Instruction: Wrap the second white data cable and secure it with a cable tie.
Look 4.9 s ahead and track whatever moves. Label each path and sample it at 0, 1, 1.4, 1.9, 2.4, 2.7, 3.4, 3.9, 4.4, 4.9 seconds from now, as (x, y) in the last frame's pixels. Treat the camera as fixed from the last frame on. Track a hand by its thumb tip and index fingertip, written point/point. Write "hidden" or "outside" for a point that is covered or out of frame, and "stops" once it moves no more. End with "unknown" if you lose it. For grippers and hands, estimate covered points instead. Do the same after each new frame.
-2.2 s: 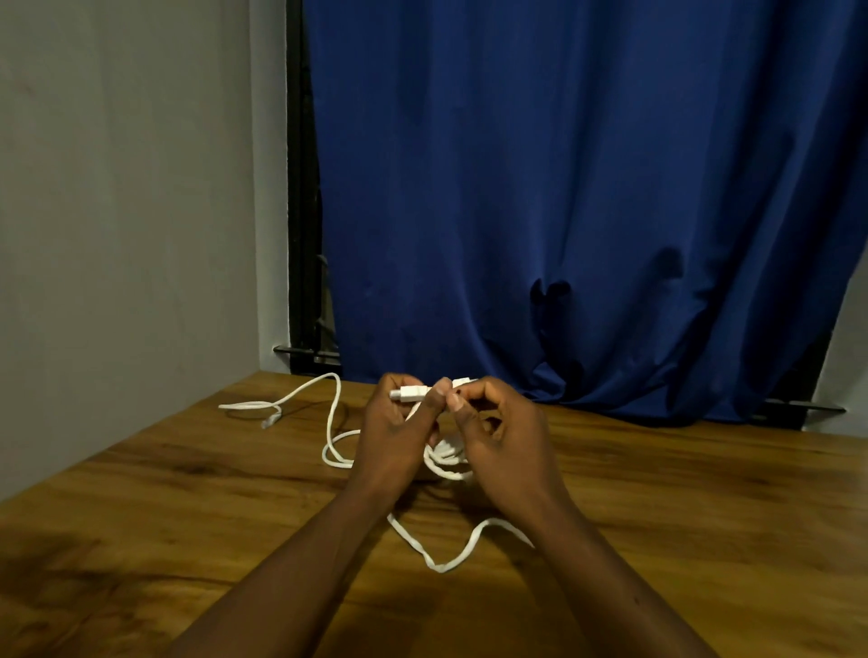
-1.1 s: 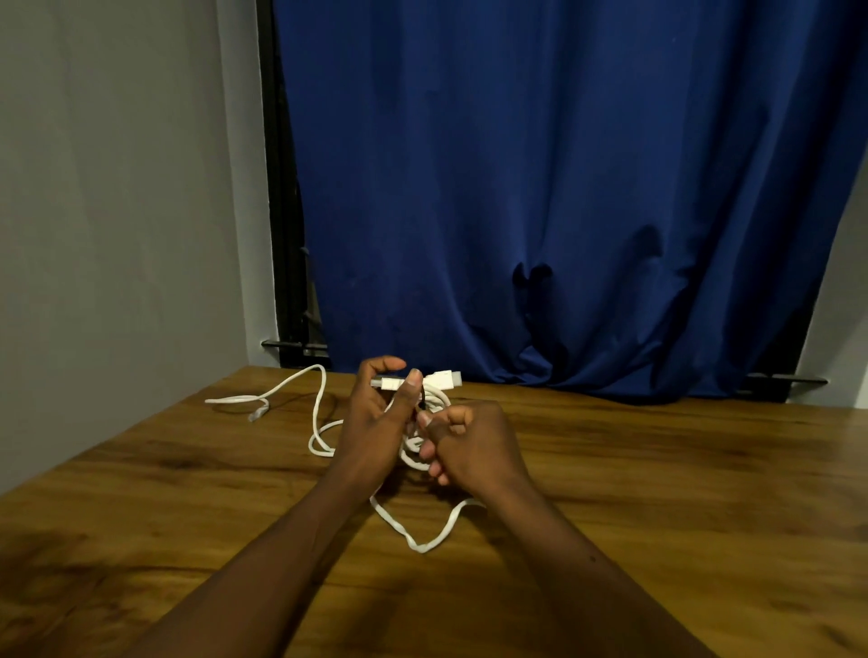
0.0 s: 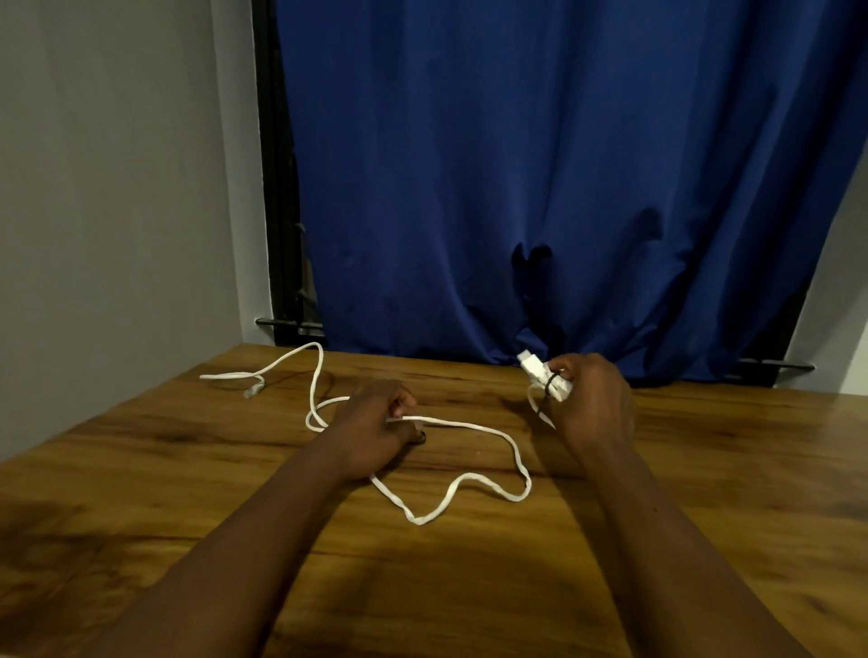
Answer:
white USB cable coil with black tie: (548, 387) (538, 422) (513, 432) (508, 441) stops
white ethernet cable: (414, 423) (357, 423) (362, 418) (389, 398) (447, 455) (349, 415) (423, 467) (417, 477) (368, 393) (397, 416)
left hand: (422, 423)/(416, 402) (362, 420)/(366, 389) (345, 416)/(334, 364) (360, 340)/(380, 339) (383, 337)/(393, 333) (365, 328)/(381, 332) (447, 409)/(453, 426) (450, 414)/(456, 431) (416, 389)/(429, 383) (417, 384)/(438, 381)
right hand: (538, 401)/(547, 374) (433, 447)/(430, 416) (511, 455)/(498, 427) (468, 398)/(480, 372) (481, 351)/(471, 365) (491, 331)/(481, 352) (508, 302)/(478, 295) (440, 392)/(457, 434) (469, 342)/(485, 357) (480, 363)/(487, 407)

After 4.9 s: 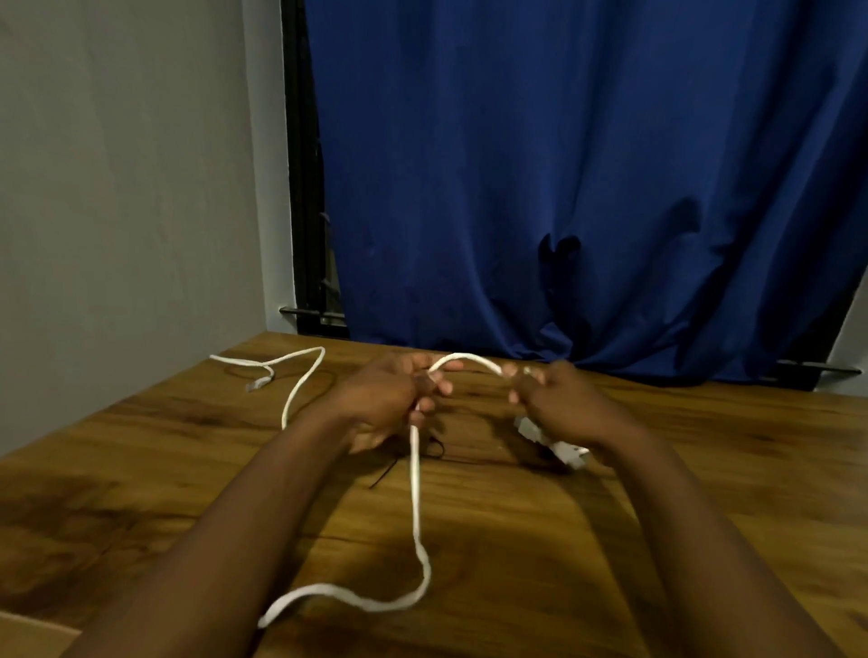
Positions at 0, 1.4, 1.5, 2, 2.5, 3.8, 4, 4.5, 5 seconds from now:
white ethernet cable: (420, 407) (451, 381) (453, 390) (495, 367) (472, 363) (495, 365) (473, 393) (554, 354) (485, 360)
left hand: (441, 376)/(462, 373) (424, 376)/(450, 377) (424, 363)/(440, 367) (465, 391)/(450, 420) (447, 383)/(440, 375) (430, 341)/(417, 337) (440, 362)/(435, 364) (486, 394)/(481, 379) (400, 334)/(391, 332)
right hand: (506, 356)/(511, 400) (469, 367)/(510, 415) (449, 404)/(473, 453) (546, 301)/(515, 298) (437, 365)/(458, 386) (492, 365)/(485, 391) (487, 334)/(486, 374) (529, 336)/(526, 331) (457, 357)/(485, 396)

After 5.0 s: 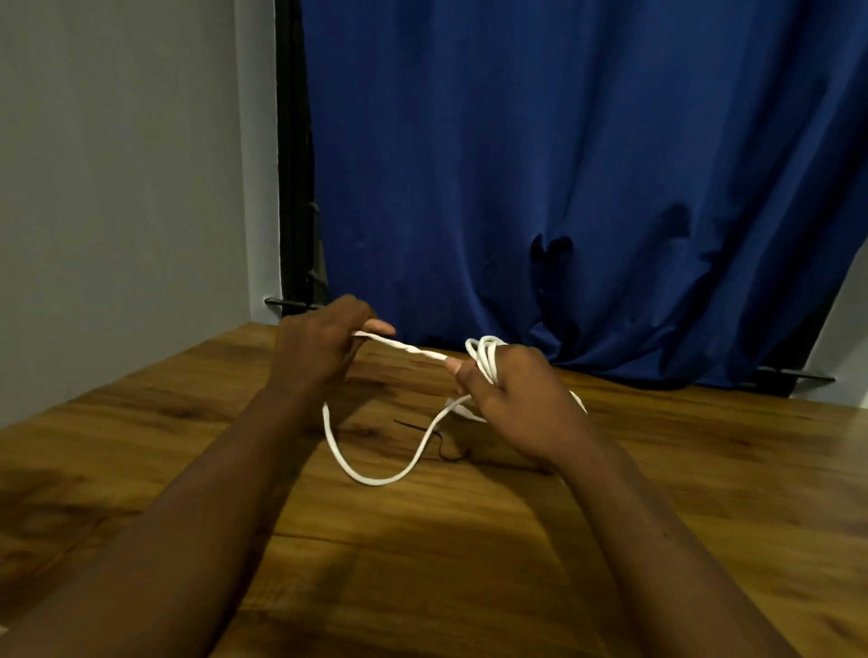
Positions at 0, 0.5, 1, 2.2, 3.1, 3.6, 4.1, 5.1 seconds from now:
white ethernet cable: (475, 360) (451, 344) (562, 328) (509, 326) (465, 375) (586, 331) (491, 391) (456, 351)
left hand: (388, 330)/(379, 328) (399, 329)/(395, 334) (425, 348)/(413, 353) (475, 362)/(467, 351) (401, 319)/(417, 325) (499, 422)/(493, 426) (450, 387)/(437, 386) (421, 351)/(415, 365)
right hand: (447, 356)/(474, 395) (531, 269)/(521, 300) (531, 326)/(528, 312) (474, 323)/(475, 318) (452, 339)/(462, 383) (561, 311)/(546, 320) (448, 390)/(497, 425) (510, 294)/(498, 319)

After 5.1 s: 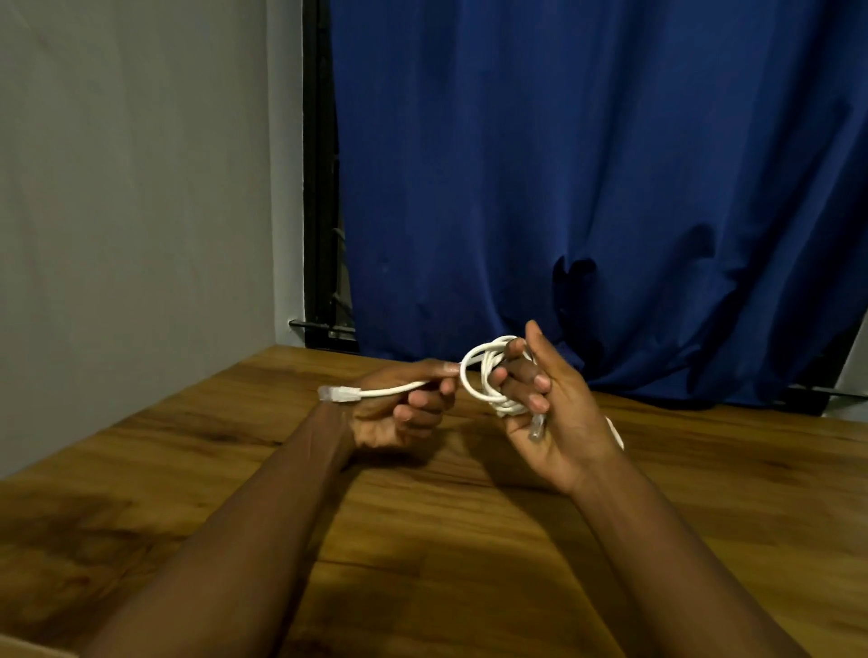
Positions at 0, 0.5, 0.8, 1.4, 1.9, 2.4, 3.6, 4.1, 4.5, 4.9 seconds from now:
white ethernet cable: (494, 376) (595, 378) (538, 401) (505, 403) (487, 391) (502, 389) (457, 398) (488, 399) (489, 391) (375, 375)
left hand: (458, 376)/(453, 390) (544, 464)/(527, 506) (529, 425)/(523, 447) (506, 355)/(516, 410) (488, 353)/(499, 391) (506, 350)/(517, 393) (439, 359)/(455, 385) (457, 347)/(470, 369) (502, 376)/(489, 376) (378, 353)/(380, 364)
right hand: (544, 319)/(535, 345) (613, 336)/(589, 336) (517, 377)/(513, 446) (515, 341)/(483, 428) (504, 340)/(471, 410) (515, 334)/(482, 404) (452, 397)/(449, 381) (496, 391)/(486, 372) (501, 382)/(497, 355) (427, 396)/(456, 356)

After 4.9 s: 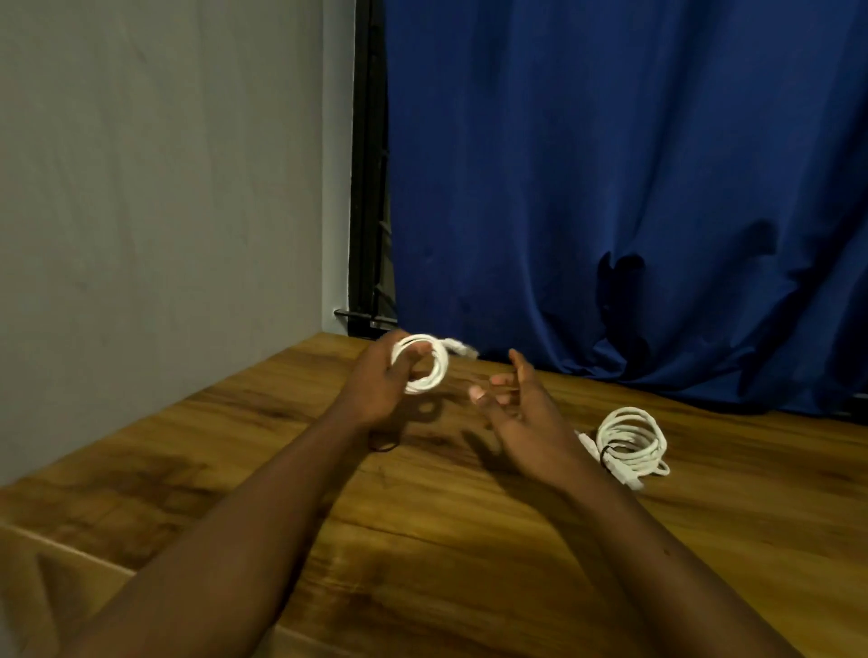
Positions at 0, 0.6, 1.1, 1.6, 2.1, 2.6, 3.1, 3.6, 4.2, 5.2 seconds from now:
white ethernet cable: (420, 364) (393, 376) (402, 381) (399, 375) (398, 376) (404, 378) (441, 385) (429, 398) (440, 421) (482, 425)
black cable tie: (384, 446) (409, 415) (415, 386) (419, 388) (425, 398) (439, 368) (449, 384) (447, 383) (454, 394) (497, 386)
left hand: (424, 342)/(425, 353) (400, 356)/(391, 363) (409, 356)/(406, 366) (404, 349)/(404, 358) (401, 352)/(404, 355) (406, 354)/(405, 359) (444, 370)/(443, 370) (449, 395)/(444, 385) (467, 418)/(463, 403) (494, 411)/(498, 405)
right hand: (471, 385)/(499, 348) (424, 418)/(411, 427) (423, 391)/(411, 394) (436, 398)/(417, 403) (445, 395)/(431, 398) (450, 376)/(437, 374) (443, 395)/(434, 386) (454, 381)/(446, 383) (454, 410)/(442, 402) (477, 410)/(466, 408)

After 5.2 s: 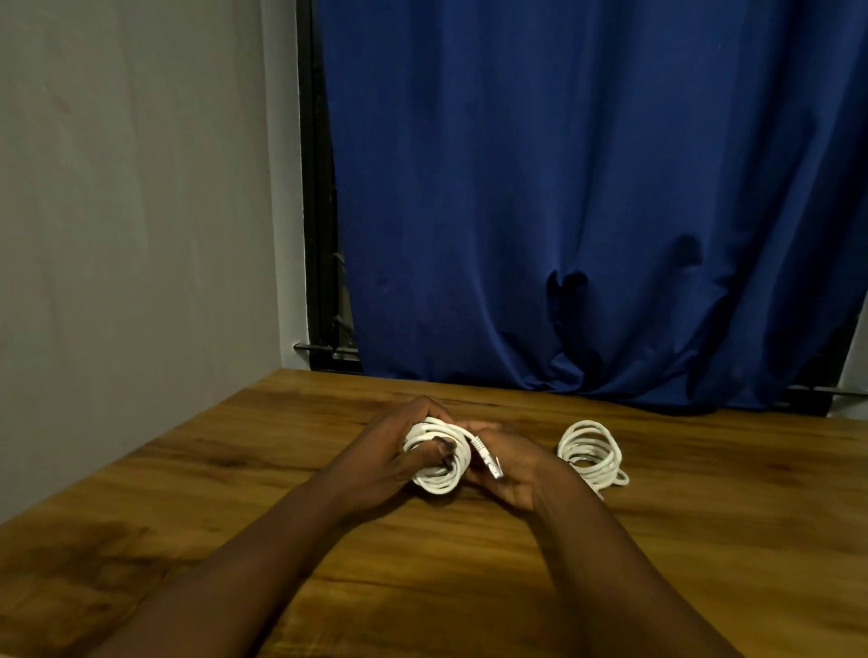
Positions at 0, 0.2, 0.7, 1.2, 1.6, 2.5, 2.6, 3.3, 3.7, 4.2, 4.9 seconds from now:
white ethernet cable: (439, 454) (439, 457) (422, 435) (423, 477) (409, 466) (410, 447) (409, 448) (412, 462) stops
black cable tie: (451, 414) (458, 412) (454, 394) (419, 444) (422, 410) (423, 401) (424, 403) (430, 415) stops
left hand: (450, 439)/(454, 433) (457, 440)/(455, 433) (428, 396)/(440, 423) (438, 442)/(442, 467) (434, 425)/(446, 460) (428, 406)/(442, 431) (427, 406)/(438, 431) (425, 424)/(442, 444) stops
right hand: (437, 439)/(426, 437) (458, 408)/(456, 394) (460, 380)/(458, 359) (419, 432)/(407, 417) (424, 410)/(408, 425) (442, 417)/(436, 406) (440, 416)/(435, 408) (437, 419)/(432, 407) stops

